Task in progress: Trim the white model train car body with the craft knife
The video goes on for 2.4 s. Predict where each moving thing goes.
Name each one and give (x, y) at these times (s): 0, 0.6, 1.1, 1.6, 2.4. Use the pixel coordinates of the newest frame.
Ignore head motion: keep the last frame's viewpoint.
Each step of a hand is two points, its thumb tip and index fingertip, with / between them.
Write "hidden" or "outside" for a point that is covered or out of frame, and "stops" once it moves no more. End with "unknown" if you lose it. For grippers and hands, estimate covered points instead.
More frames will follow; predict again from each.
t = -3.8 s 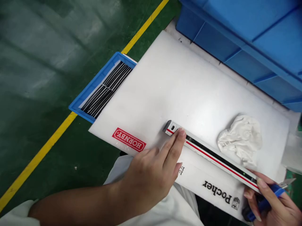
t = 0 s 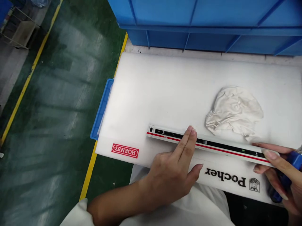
white model train car body: (211, 144) (195, 148) (207, 143) (205, 141) (199, 140)
blue craft knife: (290, 174) (290, 172) (291, 170) (288, 167) (289, 168)
left hand: (201, 165)/(195, 134) (168, 161)/(164, 137) (160, 162)/(163, 139) (165, 167)/(168, 144) (157, 139)/(155, 126)

